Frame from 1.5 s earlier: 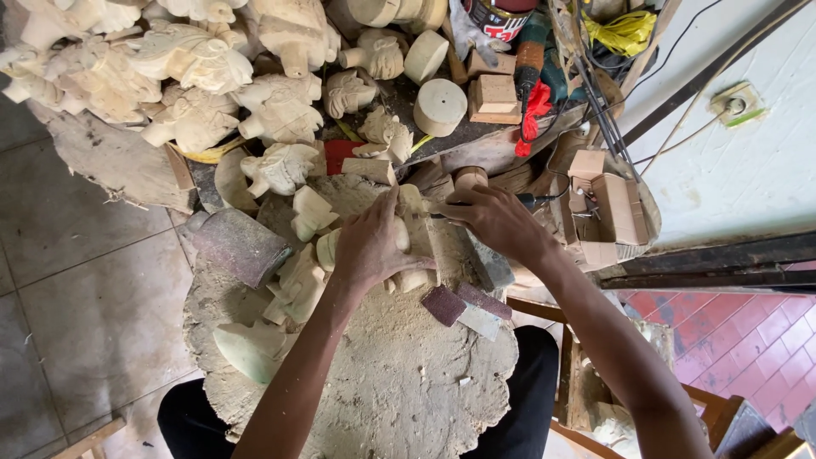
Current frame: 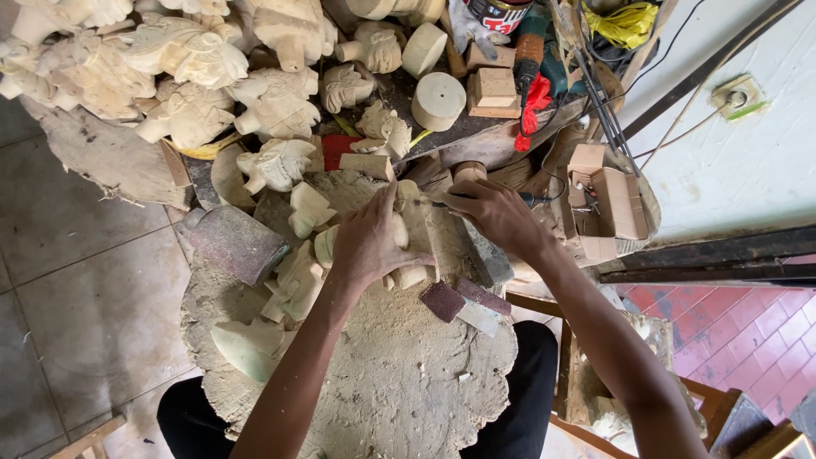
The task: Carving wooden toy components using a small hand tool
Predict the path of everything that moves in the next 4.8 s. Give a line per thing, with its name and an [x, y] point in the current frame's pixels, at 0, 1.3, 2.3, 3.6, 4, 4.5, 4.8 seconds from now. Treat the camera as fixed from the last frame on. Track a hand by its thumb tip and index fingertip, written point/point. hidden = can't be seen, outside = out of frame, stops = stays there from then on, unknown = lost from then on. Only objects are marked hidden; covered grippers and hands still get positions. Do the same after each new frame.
black corded rotary carving tool: [482, 201] [476, 203] [481, 220] [479, 212] [479, 212] stops
right hand: [452, 211]/[444, 206] [449, 204]/[441, 192] [455, 229]/[451, 226] [453, 221]/[444, 213] [454, 222]/[447, 214] [454, 220]/[446, 209] [458, 228]/[451, 218]

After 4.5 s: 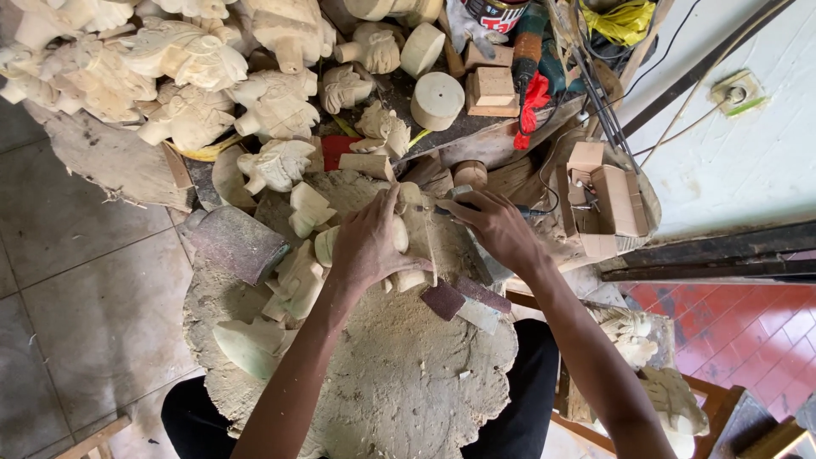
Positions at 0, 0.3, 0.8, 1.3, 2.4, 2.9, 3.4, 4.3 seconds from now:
black corded rotary carving tool: [478, 210] [480, 216] [480, 219] [481, 212] [481, 219] [483, 224] stops
right hand: [451, 218]/[443, 207] [456, 226]/[448, 217] [456, 228]/[445, 219] [456, 221]/[449, 210] [457, 230]/[444, 215] [459, 233]/[446, 221] stops

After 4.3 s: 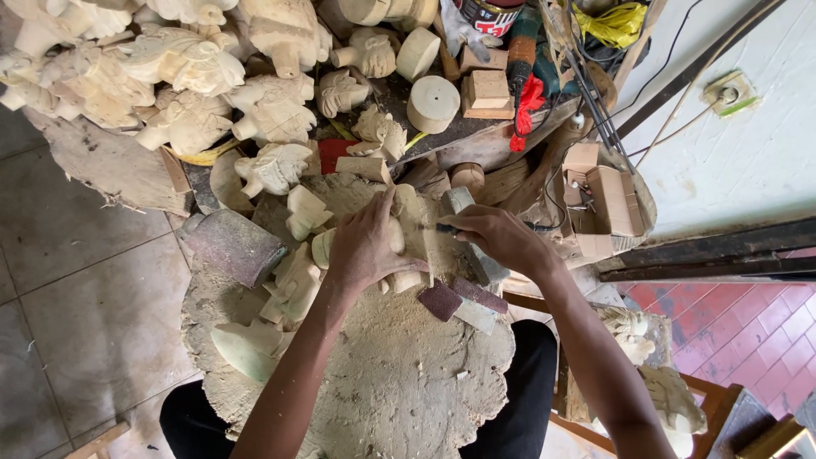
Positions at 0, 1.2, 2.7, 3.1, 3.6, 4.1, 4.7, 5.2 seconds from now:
black corded rotary carving tool: [479, 228] [480, 233] [472, 224] [469, 214] [468, 215] [468, 220] [469, 217] [470, 212]

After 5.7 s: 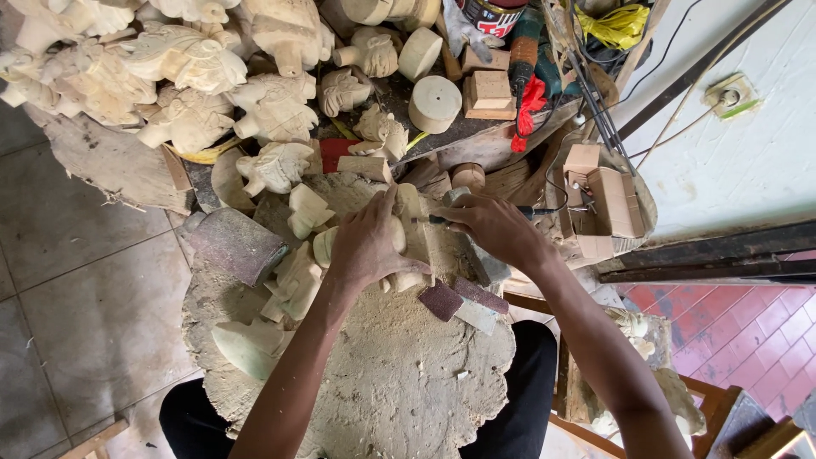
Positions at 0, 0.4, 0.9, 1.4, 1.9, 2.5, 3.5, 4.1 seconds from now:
black corded rotary carving tool: [473, 215] [478, 220] [479, 219] [483, 231] stops
right hand: [449, 228]/[442, 222] [452, 232]/[439, 219] [457, 229]/[442, 216] [459, 242]/[446, 226] [455, 238]/[440, 228] stops

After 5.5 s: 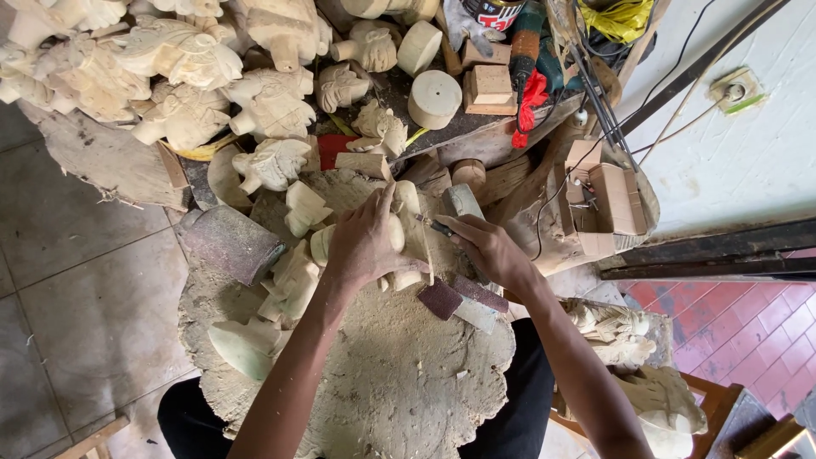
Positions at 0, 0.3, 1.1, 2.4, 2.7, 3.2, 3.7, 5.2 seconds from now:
black corded rotary carving tool: [468, 242] [465, 244] [465, 244] [465, 246] [466, 243] [473, 236] [472, 236] [470, 223]
right hand: [453, 240]/[442, 219] [450, 241]/[440, 222] [452, 242]/[441, 224] [456, 246]/[446, 235] [456, 242]/[448, 231] [462, 240]/[453, 228] [462, 241]/[454, 232] [454, 229]/[442, 220]

